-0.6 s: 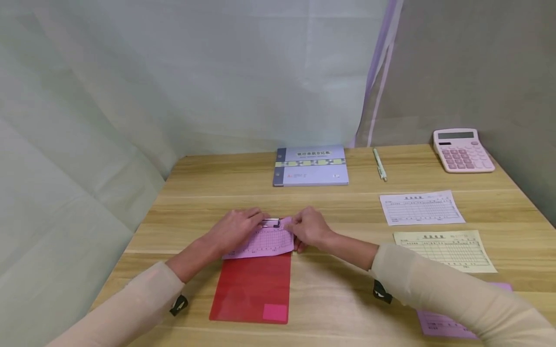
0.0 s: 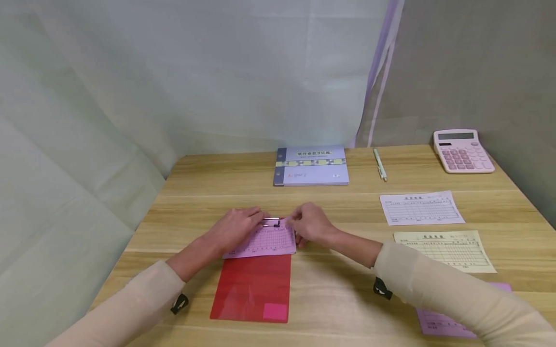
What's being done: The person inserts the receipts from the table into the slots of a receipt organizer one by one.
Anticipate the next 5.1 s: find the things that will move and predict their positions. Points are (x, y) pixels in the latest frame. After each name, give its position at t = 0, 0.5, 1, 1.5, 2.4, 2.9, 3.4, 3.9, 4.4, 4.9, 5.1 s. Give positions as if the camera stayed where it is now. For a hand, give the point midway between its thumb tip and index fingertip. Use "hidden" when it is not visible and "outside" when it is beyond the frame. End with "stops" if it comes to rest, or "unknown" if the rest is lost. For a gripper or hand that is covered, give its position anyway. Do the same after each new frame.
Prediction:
right hand: (278, 224) (277, 226) (278, 226) (278, 226) (277, 226) (279, 228) (299, 200) (372, 172) (432, 178) (446, 189) (447, 191)

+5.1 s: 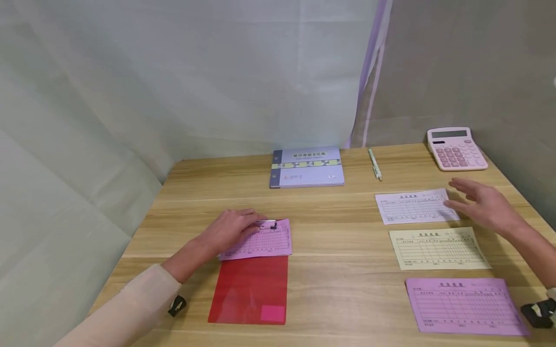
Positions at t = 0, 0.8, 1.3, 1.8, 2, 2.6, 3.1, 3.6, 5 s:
white receipt: (416, 206) (417, 207) (414, 208) (415, 201) (400, 194) (333, 218) (293, 247) (266, 259) (256, 251)
right hand: (441, 190) (438, 194) (438, 195) (437, 178) (423, 172) (350, 191) (308, 218) (281, 231) (273, 227)

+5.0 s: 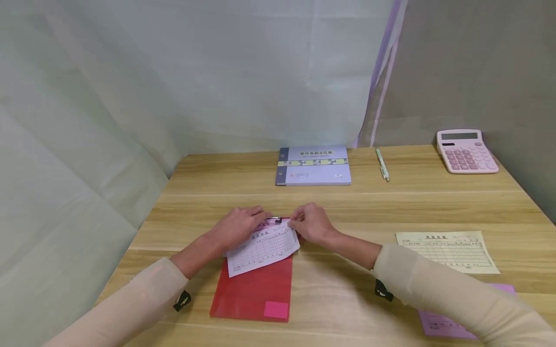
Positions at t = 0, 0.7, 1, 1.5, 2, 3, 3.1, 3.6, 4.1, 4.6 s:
white receipt: (262, 248) (261, 240) (262, 240) (262, 240) (261, 239) stops

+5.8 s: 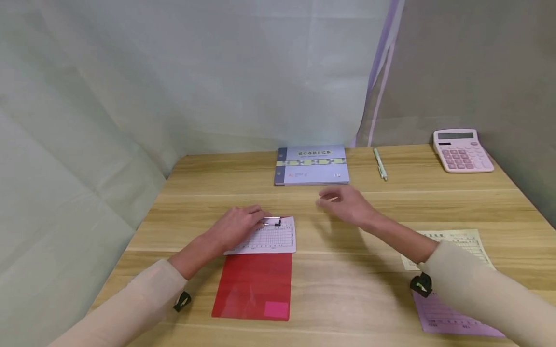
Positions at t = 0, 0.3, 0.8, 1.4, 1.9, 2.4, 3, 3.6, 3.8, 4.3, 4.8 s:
yellow receipt: (448, 243) (448, 243) (448, 243) (448, 243) (447, 253) (449, 252) (445, 243) (390, 216) (360, 223) (304, 252) (271, 257)
right hand: (310, 198) (351, 184) (421, 196) (447, 229) (449, 232) (452, 237) (455, 225) (403, 194) (370, 196) (307, 221) (280, 229)

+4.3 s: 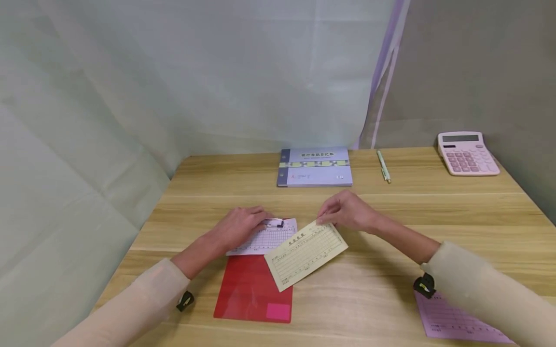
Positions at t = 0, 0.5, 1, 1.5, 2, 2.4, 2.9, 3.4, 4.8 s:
yellow receipt: (306, 254) (273, 258) (268, 254) (264, 247) (263, 243) (264, 241) stops
right hand: (310, 223) (283, 230) (279, 230) (278, 229) (278, 224) (281, 221) (282, 231) (282, 230) (310, 204)

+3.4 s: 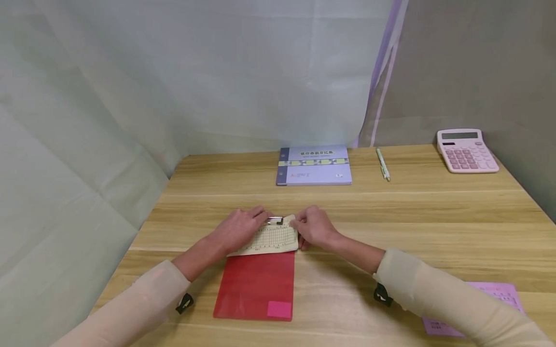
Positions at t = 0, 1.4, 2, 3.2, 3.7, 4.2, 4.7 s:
pink receipt: (452, 326) (452, 326) (452, 326) (452, 326) (492, 313) (454, 274) (420, 240)
right hand: (281, 229) (310, 203) (376, 207) unknown

